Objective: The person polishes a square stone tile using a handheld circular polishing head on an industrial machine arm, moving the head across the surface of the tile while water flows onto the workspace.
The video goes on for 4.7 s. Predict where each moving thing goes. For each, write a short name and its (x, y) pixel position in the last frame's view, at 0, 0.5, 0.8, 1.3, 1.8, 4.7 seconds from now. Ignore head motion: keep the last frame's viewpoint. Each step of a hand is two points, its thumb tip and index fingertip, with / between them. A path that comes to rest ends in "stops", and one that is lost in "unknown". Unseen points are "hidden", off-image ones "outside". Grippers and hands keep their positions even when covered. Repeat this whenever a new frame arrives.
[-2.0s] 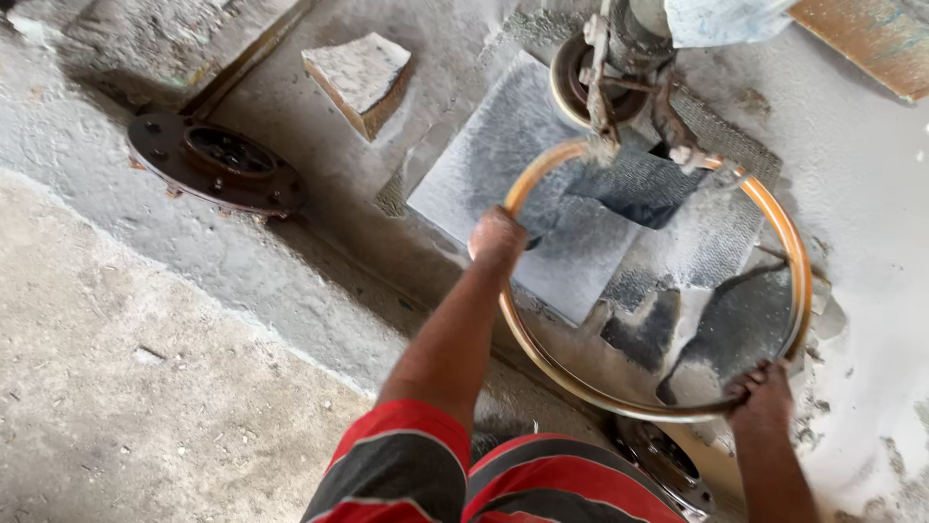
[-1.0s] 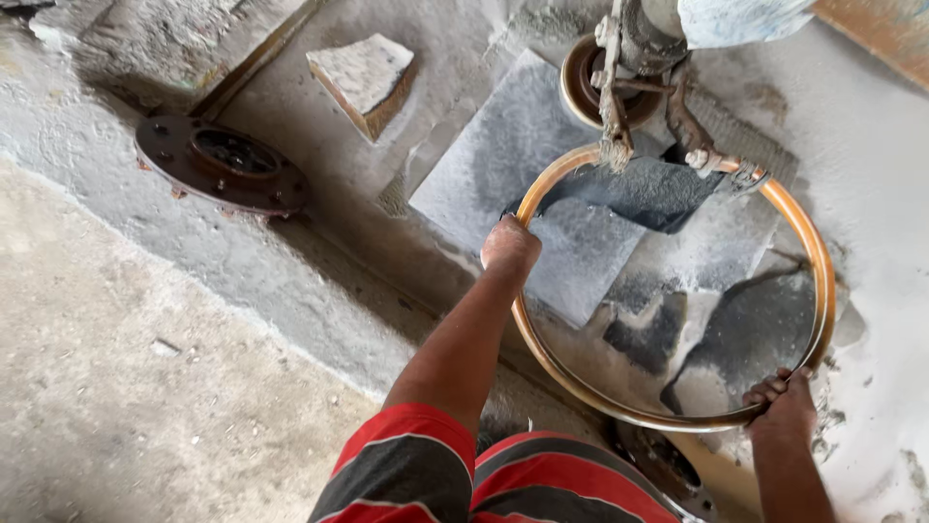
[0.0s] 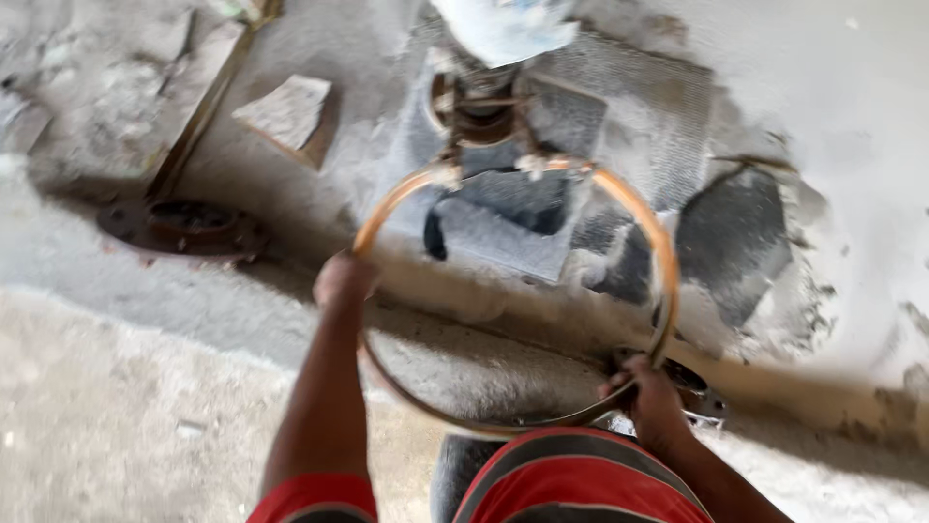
polishing machine with orange ring handle: (486, 138) (478, 163) (483, 174) (484, 206) (511, 214) (411, 244)
left hand: (368, 269)/(359, 269) (333, 291)/(322, 290) (339, 309)/(329, 305) (370, 335)/(363, 339) (414, 357)/(404, 353) (369, 299)/(365, 296)
right hand: (640, 359)/(626, 368) (627, 310)/(648, 278) (642, 317)/(659, 286) (667, 314)/(674, 284) (706, 308)/(707, 281) unknown

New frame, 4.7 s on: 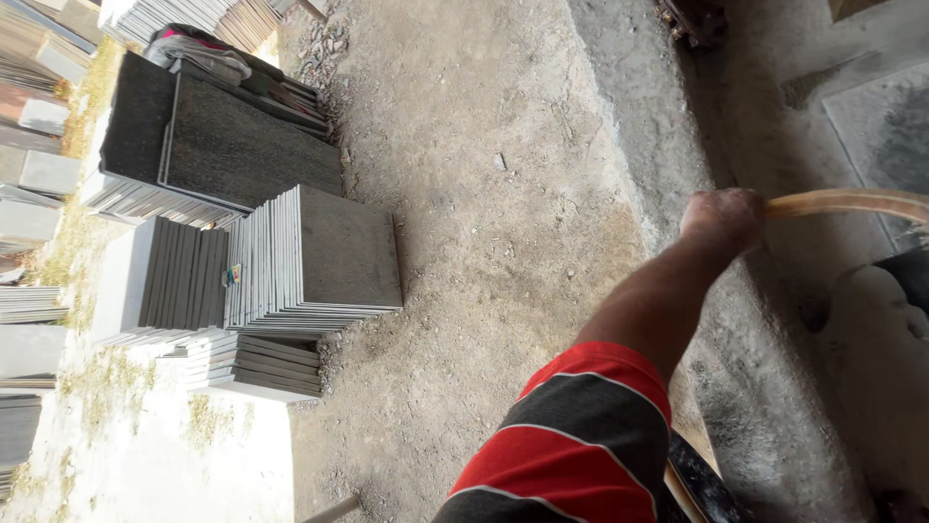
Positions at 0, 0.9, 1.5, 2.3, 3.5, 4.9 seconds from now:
polishing machine with orange ring handle: (856, 200) (902, 183) (920, 206) outside outside outside
left hand: (744, 216)/(739, 212) (647, 183)/(616, 137) (542, 238)/(529, 198) (547, 241)/(515, 231) (630, 405)/(617, 410) (782, 407)/(761, 394)

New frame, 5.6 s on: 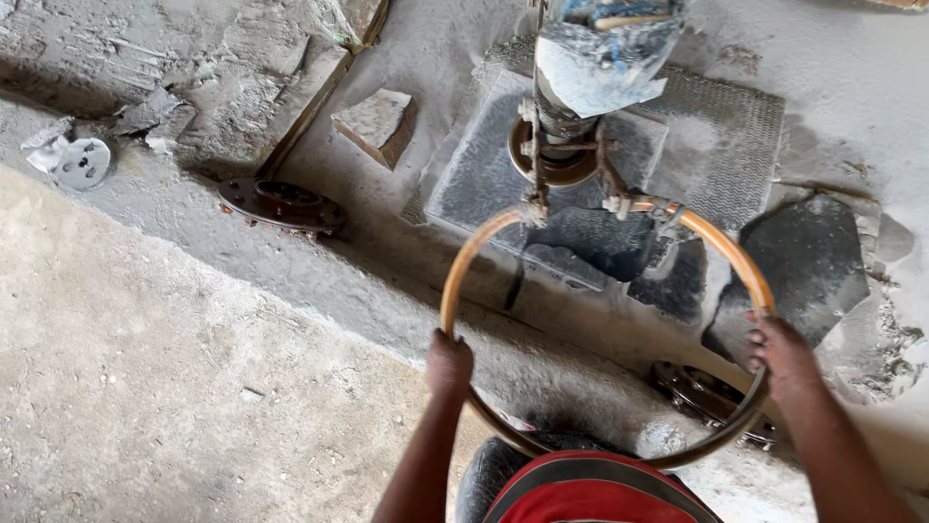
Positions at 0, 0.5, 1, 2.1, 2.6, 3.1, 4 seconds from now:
polishing machine with orange ring handle: (570, 174) (517, 156) (508, 135) (509, 119) (511, 118) (521, 118) (598, 132)
left hand: (458, 338)/(446, 338) (368, 287)/(357, 288) (347, 259)/(334, 262) (349, 241)/(332, 243) (360, 249)/(347, 248) (386, 248)/(375, 252) (497, 263)/(467, 243)
right hand: (762, 313)/(746, 322) (642, 305)/(634, 309) (610, 288)/(604, 291) (605, 273)/(602, 282) (621, 267)/(619, 277) (648, 262)/(645, 272) (796, 285)/(776, 292)

